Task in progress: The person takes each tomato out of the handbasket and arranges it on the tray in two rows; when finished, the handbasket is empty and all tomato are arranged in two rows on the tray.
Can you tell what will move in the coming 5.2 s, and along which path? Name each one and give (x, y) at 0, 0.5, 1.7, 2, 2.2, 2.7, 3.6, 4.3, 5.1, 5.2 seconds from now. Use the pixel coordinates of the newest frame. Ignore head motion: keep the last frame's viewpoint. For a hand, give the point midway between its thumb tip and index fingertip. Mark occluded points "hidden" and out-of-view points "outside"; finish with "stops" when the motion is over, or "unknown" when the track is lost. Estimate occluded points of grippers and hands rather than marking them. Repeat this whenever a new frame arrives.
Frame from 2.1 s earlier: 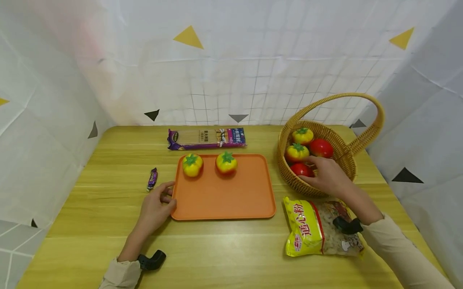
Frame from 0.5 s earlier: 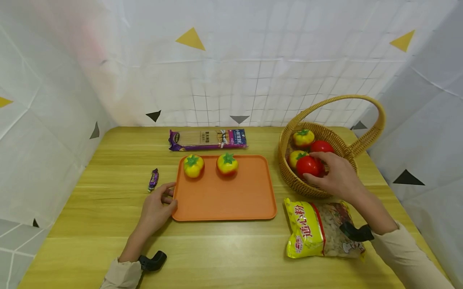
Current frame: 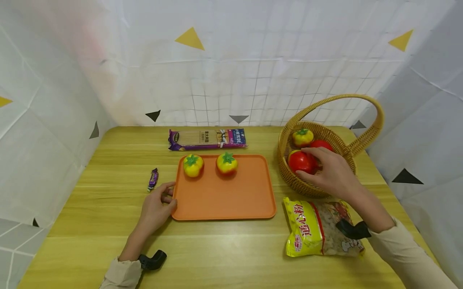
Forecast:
red tomato: (302, 163) (291, 162) (269, 158) (263, 157) (259, 156) (257, 156) (254, 163) stops
right hand: (304, 163) (292, 161) (269, 158) (264, 156) (261, 155) (258, 155) (256, 160) (261, 159) (283, 163) (288, 162)

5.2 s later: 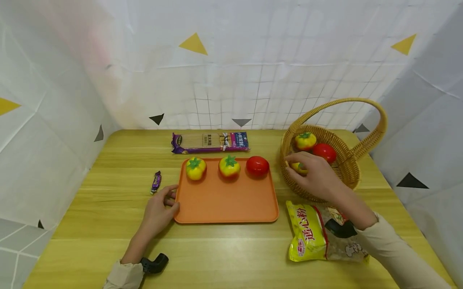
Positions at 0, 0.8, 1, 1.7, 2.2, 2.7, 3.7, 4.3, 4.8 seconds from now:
yellow tomato with green stem: (300, 166) (302, 163) (302, 163) (301, 163) (305, 162) (312, 162) (308, 161) (299, 163) (286, 172)
right hand: (291, 165) (304, 161) (304, 162) (302, 163) (307, 162) (313, 162) (309, 161) (299, 164) (287, 173)

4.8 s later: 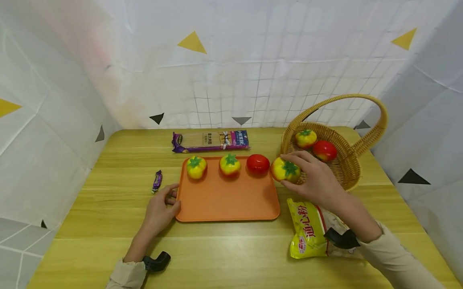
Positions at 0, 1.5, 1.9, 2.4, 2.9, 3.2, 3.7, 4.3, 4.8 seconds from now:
yellow tomato with green stem: (286, 169) (259, 191) stops
right hand: (287, 171) (259, 193) (259, 193) (262, 195) (275, 183) (286, 173) (306, 161) (324, 147) (327, 140)

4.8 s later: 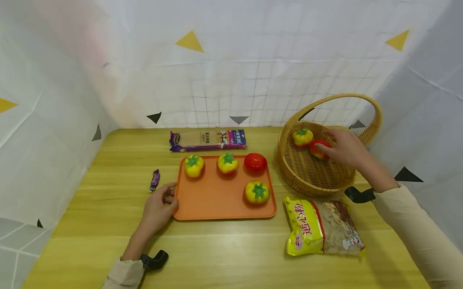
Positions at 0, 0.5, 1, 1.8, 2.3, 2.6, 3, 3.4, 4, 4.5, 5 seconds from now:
red tomato: (321, 149) (321, 150) (320, 149) (319, 146) (321, 142) (319, 143) (318, 145) (317, 149) (311, 155) (300, 158) (283, 165)
right hand: (323, 139) (321, 138) (322, 143) (320, 145) (320, 143) (319, 144) (319, 145) (317, 148) (310, 155) (301, 159) (283, 166)

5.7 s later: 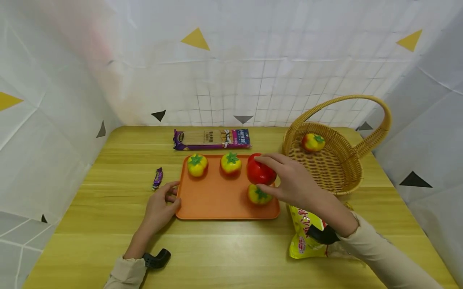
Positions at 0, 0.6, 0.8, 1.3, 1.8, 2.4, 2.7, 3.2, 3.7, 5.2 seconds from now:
red tomato: (262, 172) (244, 177) (239, 179) (229, 184) (227, 188) stops
right hand: (261, 174) (244, 180) (239, 182) (231, 186) (227, 191) (227, 195) (227, 194) (235, 190) (253, 179) (313, 153)

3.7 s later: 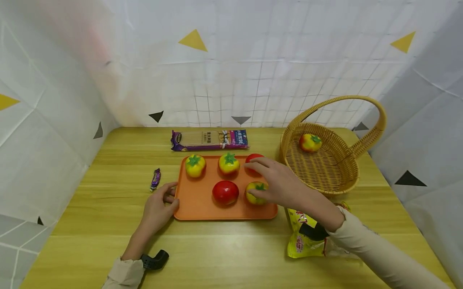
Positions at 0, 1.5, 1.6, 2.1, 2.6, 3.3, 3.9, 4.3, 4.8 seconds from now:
right hand: (251, 179) (310, 153) (311, 151) (313, 142) (311, 138) (312, 136) (309, 139) stops

